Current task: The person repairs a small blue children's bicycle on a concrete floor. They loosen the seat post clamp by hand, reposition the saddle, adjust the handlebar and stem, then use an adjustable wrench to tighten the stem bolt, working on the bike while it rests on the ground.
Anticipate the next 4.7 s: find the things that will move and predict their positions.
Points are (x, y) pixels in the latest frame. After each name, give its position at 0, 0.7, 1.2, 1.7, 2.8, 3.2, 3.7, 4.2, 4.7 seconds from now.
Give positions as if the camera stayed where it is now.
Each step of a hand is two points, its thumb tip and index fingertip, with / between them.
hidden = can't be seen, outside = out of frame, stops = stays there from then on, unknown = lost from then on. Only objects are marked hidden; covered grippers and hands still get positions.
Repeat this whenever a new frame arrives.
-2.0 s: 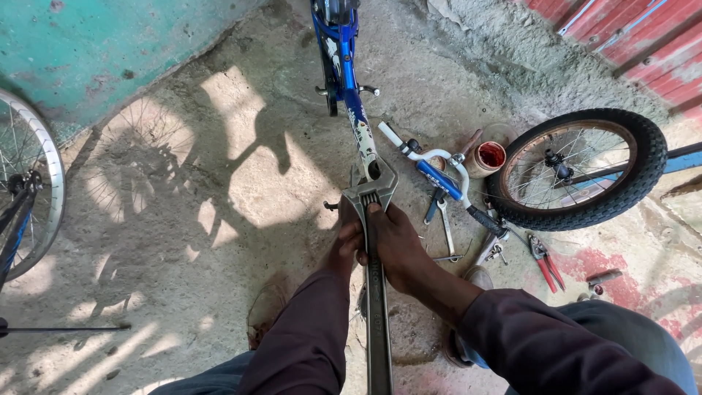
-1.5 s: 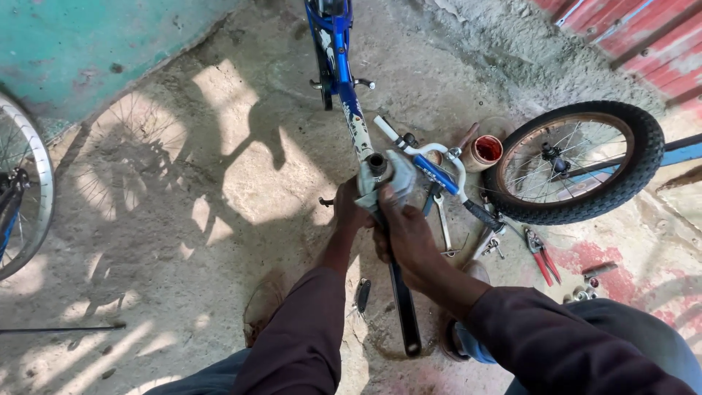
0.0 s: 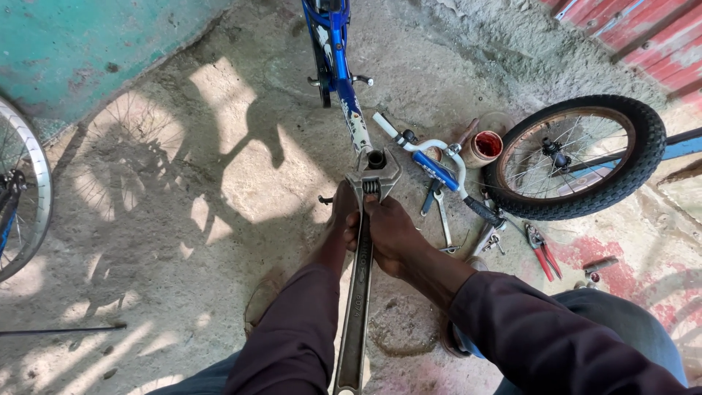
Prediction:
large adjustable wrench: (360, 269) (394, 277) (425, 163) (416, 231) (400, 271) stops
blue and white children's bicycle frame: (344, 86) (344, 88) (338, 93) (339, 90) (325, 81) (324, 84) (326, 90) (317, 73) (323, 81)
metal headset locknut: (375, 159) (376, 159) (373, 167) (373, 167) (355, 147) (350, 148) (355, 148) (342, 142) (356, 139)
left hand: (378, 194)/(365, 189) (377, 194)/(375, 191) (378, 207)/(373, 200) (380, 202)/(373, 195) (325, 184)/(313, 168) (317, 180)/(313, 180) (321, 166)/(322, 165) (329, 149)/(328, 133) (348, 144)/(346, 129)
right hand: (373, 198)/(358, 206) (381, 195)/(385, 204) (417, 139)/(435, 163) (427, 188)/(414, 209) (349, 150)/(364, 130) (354, 149)/(346, 145) (354, 155)/(348, 147) (342, 154)/(341, 146) (363, 125)/(354, 125)

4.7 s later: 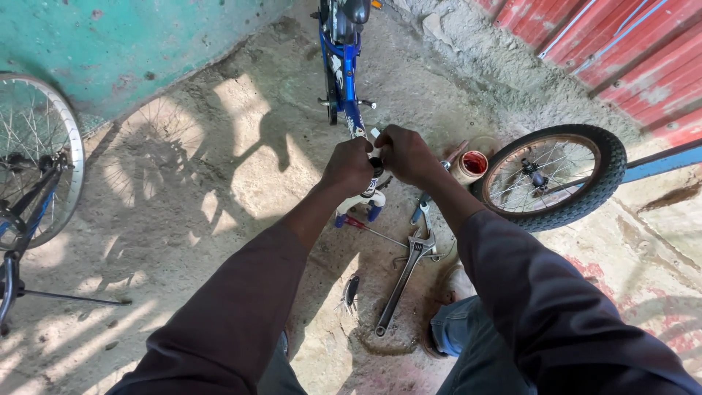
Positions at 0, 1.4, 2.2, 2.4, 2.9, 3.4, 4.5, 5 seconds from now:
blue and white children's bicycle frame: (351, 105) (363, 126) (363, 126) (363, 126) (363, 126) (363, 126) (337, 102) (341, 105)
round white plastic dish: hidden hidden hidden (484, 149) (472, 159) (592, 388) hidden hidden
dark threaded headset ring: (387, 183) (387, 183) (387, 183) (387, 183) (387, 183) (387, 183) (362, 168) (369, 163)
left hand: (370, 160)/(368, 148) (417, 159)/(418, 137) (453, 218)/(455, 213) (454, 223)/(455, 221) (476, 186)/(466, 183) (570, 346)/(570, 337) (352, 154)/(342, 142) (350, 147)/(347, 144)
right hand: (384, 145)/(376, 144) (413, 132)/(410, 128) (495, 159)/(495, 144) (496, 141)/(497, 139) (499, 152)/(507, 135) (575, 390)/(576, 391) (366, 154)/(380, 147) (370, 160)/(365, 153)

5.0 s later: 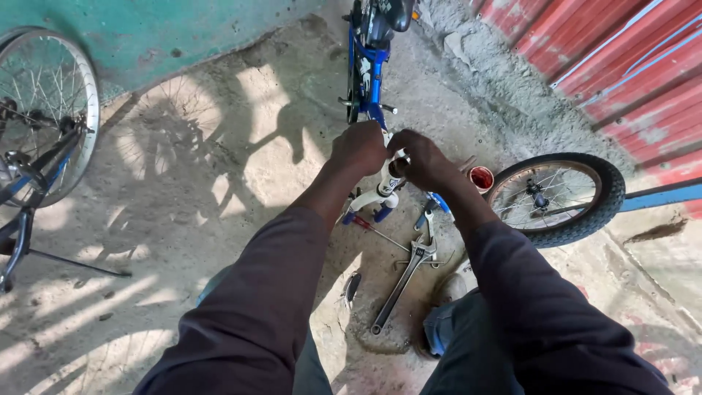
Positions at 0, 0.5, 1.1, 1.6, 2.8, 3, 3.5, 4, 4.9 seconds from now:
dark threaded headset ring: (399, 167) (421, 150) (406, 169) (409, 169) (408, 168) (407, 167) (407, 170) (406, 171) (398, 152)
left hand: (379, 149)/(375, 145) (380, 144)/(380, 151) (388, 126)/(387, 143) (390, 136)/(383, 155) (396, 142)/(386, 160) (396, 145)/(384, 162) (386, 148)/(381, 162) (391, 166)/(390, 176) (383, 132)/(394, 151)
right hand: (396, 165)/(392, 157) (414, 159)/(407, 140) (405, 179)/(404, 162) (405, 177)/(407, 162) (407, 177)/(407, 161) (408, 176)/(406, 161) (409, 178)/(407, 159) (408, 180)/(407, 163) (401, 161)/(405, 146)

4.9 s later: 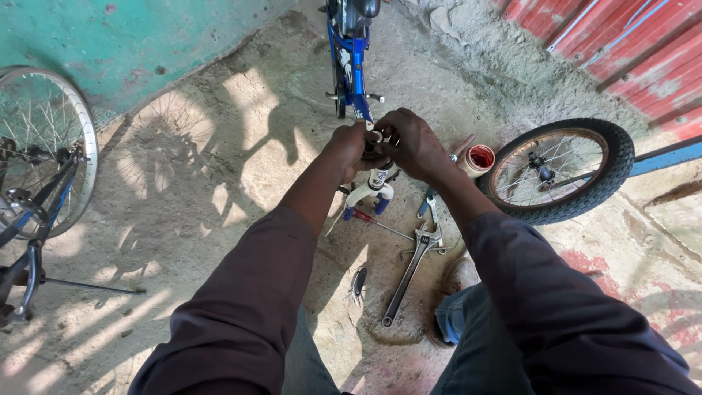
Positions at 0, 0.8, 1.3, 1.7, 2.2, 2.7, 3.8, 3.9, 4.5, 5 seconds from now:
dark threaded headset ring: (375, 139) (384, 155) (385, 154) (384, 155) (385, 155) (386, 158) (384, 139) (381, 138) (389, 161) (391, 161)
left hand: (360, 120)/(375, 138) (360, 120)/(366, 137) (356, 120)/(362, 144) (363, 133)/(368, 153) (368, 139)/(371, 156) (367, 140)/(373, 157) (373, 128)/(383, 144) (366, 120)/(381, 136) (367, 132)/(375, 148) (378, 158)/(374, 159)
right hand: (380, 148)/(381, 131) (389, 170)/(383, 149) (389, 166)/(384, 150) (389, 161)/(384, 148) (389, 165)/(387, 147) (391, 167)/(385, 149) (380, 151)/(380, 133) (378, 143)/(375, 125) (389, 170)/(388, 152) (390, 177)/(384, 156)

